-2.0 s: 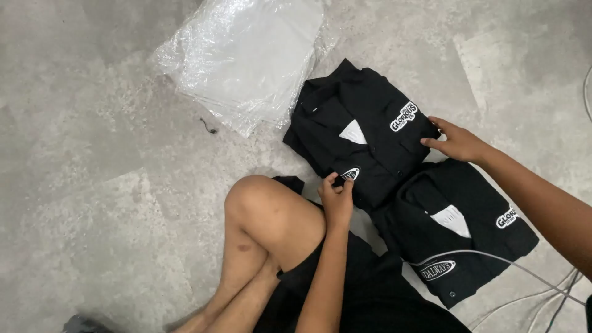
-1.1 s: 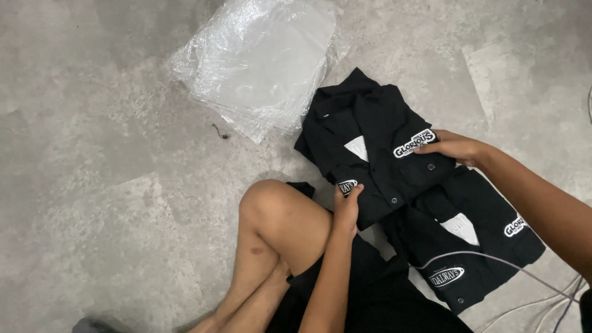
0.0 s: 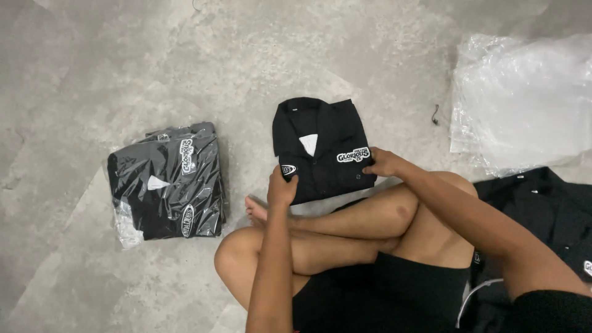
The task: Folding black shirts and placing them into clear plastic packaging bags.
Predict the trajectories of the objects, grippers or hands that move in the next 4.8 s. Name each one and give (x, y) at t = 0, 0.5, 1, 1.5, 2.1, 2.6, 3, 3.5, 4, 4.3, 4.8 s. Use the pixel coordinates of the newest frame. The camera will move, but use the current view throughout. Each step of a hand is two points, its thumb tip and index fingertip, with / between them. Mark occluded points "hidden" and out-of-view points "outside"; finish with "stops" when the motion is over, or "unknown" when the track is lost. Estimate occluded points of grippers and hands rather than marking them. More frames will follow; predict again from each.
clear plastic bag: hidden hidden hidden hidden hidden (537, 98) (532, 98) (325, 127) (308, 143) stops
small black thread scrap: (435, 117) (435, 117) (432, 122) (417, 103) (374, 98) stops
left hand: (296, 174)/(281, 165) (293, 173)/(279, 172) (294, 174)/(278, 172) (293, 173)/(279, 172) (296, 173)/(281, 171) (291, 174)/(278, 172) (294, 168)/(276, 158) (292, 166)/(290, 164) (265, 170)/(267, 172) stops
right hand: (359, 172)/(366, 154) (437, 125)/(439, 115) (435, 125)/(435, 122) (419, 105)/(419, 105) (454, 111)/(493, 90) (469, 120)/(468, 120) (435, 98)/(436, 95) (320, 190)/(312, 178) (379, 122)/(378, 109) (379, 113)/(390, 88) (355, 119)/(357, 127)

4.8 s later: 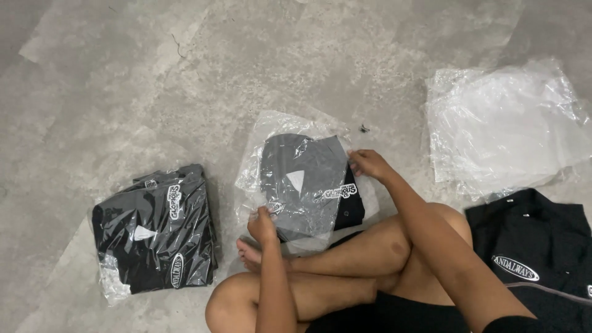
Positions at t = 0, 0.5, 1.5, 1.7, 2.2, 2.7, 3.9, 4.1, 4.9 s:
folded black shirt with white patches: (310, 185) (311, 181) (314, 182) (314, 184) (328, 173) (359, 147) (371, 159) stops
clear plastic bag: (302, 179) (298, 177) (289, 164) (288, 168) (273, 175) (274, 170) (268, 167) (270, 170) (272, 176)
left hand: (264, 207)/(266, 210) (266, 204)/(264, 208) (240, 211)/(242, 212) (272, 205)/(246, 185) (281, 200)/(264, 193) (284, 217)/(264, 201) (300, 210)/(293, 198) (293, 206)/(293, 205) (305, 214)/(295, 197)
right hand: (348, 152)/(351, 159) (337, 179)/(347, 158) (339, 173)/(355, 153) (341, 178)/(346, 170) (350, 165)/(357, 160) (354, 175)/(358, 152) (354, 170)/(355, 146) (353, 170)/(351, 146) (346, 152)/(339, 133)

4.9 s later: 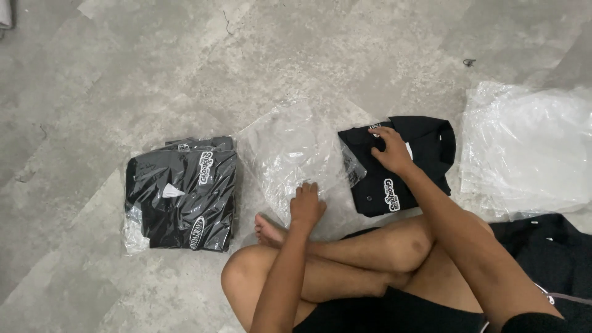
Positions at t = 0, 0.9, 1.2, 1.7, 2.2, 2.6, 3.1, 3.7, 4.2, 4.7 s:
folded black shirt with white patches: (398, 164) (409, 171) (412, 173) (422, 178) (427, 174) (430, 171) (393, 185) (390, 178) (405, 177) (387, 187)
clear plastic bag: (296, 160) (297, 154) (297, 154) (297, 154) (301, 152) (299, 148) (295, 149) (291, 149) (285, 151) (284, 152)
left hand: (321, 203)/(313, 186) (368, 196)/(356, 197) (374, 185)/(359, 176) (382, 165)/(379, 162) (335, 201)/(325, 188) (319, 187)/(319, 187) (324, 186)/(323, 184) (325, 185)/(326, 183) (317, 183)/(317, 179) (323, 183)/(323, 180)
right hand: (373, 150)/(369, 130) (395, 151)/(387, 134) (401, 160)/(392, 141) (397, 195)/(401, 163) (407, 182)/(403, 156) (413, 177)/(415, 151) (390, 203)/(380, 174) (386, 193)/(377, 168) (393, 192)/(382, 163) (380, 202)/(366, 179)

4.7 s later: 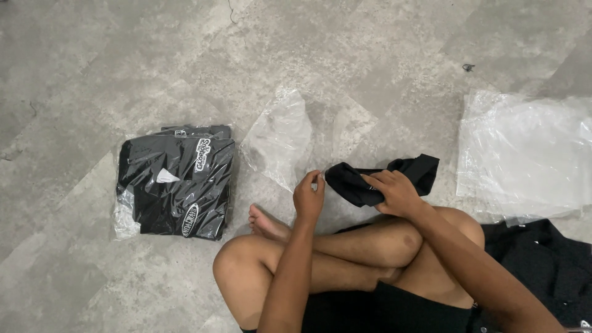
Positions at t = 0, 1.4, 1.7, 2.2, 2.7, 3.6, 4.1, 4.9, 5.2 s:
folded black shirt with white patches: (382, 183) (378, 171) (370, 172) (352, 173) (350, 167) (339, 173) stops
clear plastic bag: (283, 143) (313, 146) (311, 149) (312, 156) (313, 150) (316, 150) (314, 142) (320, 143) (320, 144)
left hand: (319, 177)/(320, 174) (348, 187)/(348, 188) (343, 181)/(345, 182) (329, 187)/(327, 183) (306, 188)/(297, 192) (309, 184)/(300, 188) (286, 187)/(291, 189) (297, 192)/(297, 193) (298, 193)/(299, 193)
right hand: (374, 198)/(362, 175) (352, 178)/(357, 159) (342, 169)/(347, 162) (346, 185)/(350, 159) (331, 185)/(337, 163) (374, 185)/(388, 178) (379, 150)/(376, 148) (386, 155)/(386, 153) (381, 157)/(381, 157)

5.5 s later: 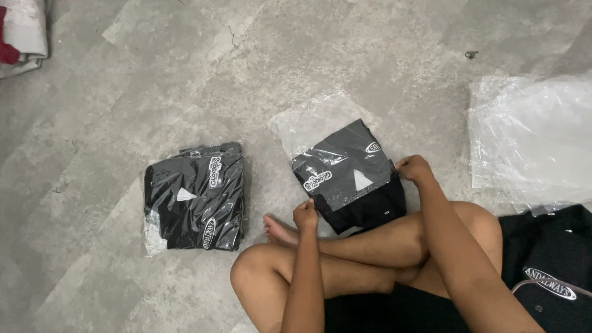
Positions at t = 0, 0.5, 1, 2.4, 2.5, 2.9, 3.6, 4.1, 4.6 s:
folded black shirt with white patches: (350, 178) (350, 178) (355, 177) (343, 154) (344, 154) (351, 145) (358, 140) (358, 138) (356, 136)
clear plastic bag: (334, 152) (349, 161) (352, 168) (341, 151) (342, 150) (346, 142) (352, 140) stops
left hand: (310, 201)/(312, 201) (324, 208)/(324, 209) (324, 207)/(322, 208) (378, 216)/(373, 183) (385, 211)/(382, 175) (380, 166)/(380, 148) (389, 177)/(393, 155) (392, 176)/(395, 164) (354, 174)/(346, 165)
right hand: (398, 167)/(398, 167) (417, 193)/(419, 193) (414, 193)/(413, 182) (394, 170)/(396, 170) (395, 165)/(397, 166) (398, 169)/(389, 166) (385, 169)/(382, 169) stops

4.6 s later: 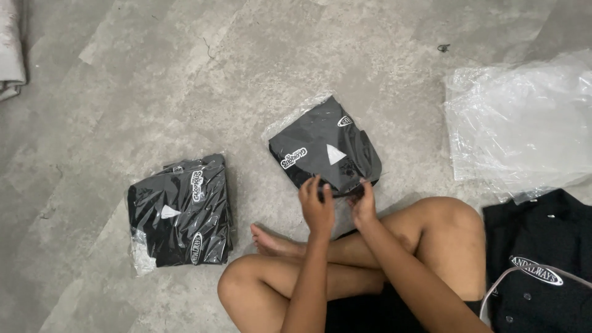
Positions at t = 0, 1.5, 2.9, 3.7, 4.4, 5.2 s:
folded black shirt with white patches: (325, 148) (318, 143) (315, 157) (354, 156) (338, 161) (309, 147)
clear plastic bag: (324, 148) (318, 145) (319, 164) (353, 163) (340, 168) (313, 156)
left hand: (327, 185)/(319, 177) (352, 191)/(347, 176) (301, 204)/(295, 200) (313, 202)/(316, 202) (328, 212)/(333, 198) (328, 211)/(331, 199)
right hand: (362, 175)/(357, 180) (365, 180)/(364, 179) (346, 173)/(351, 162) (334, 204)/(330, 182) (370, 190)/(376, 165) (354, 201)/(352, 199)

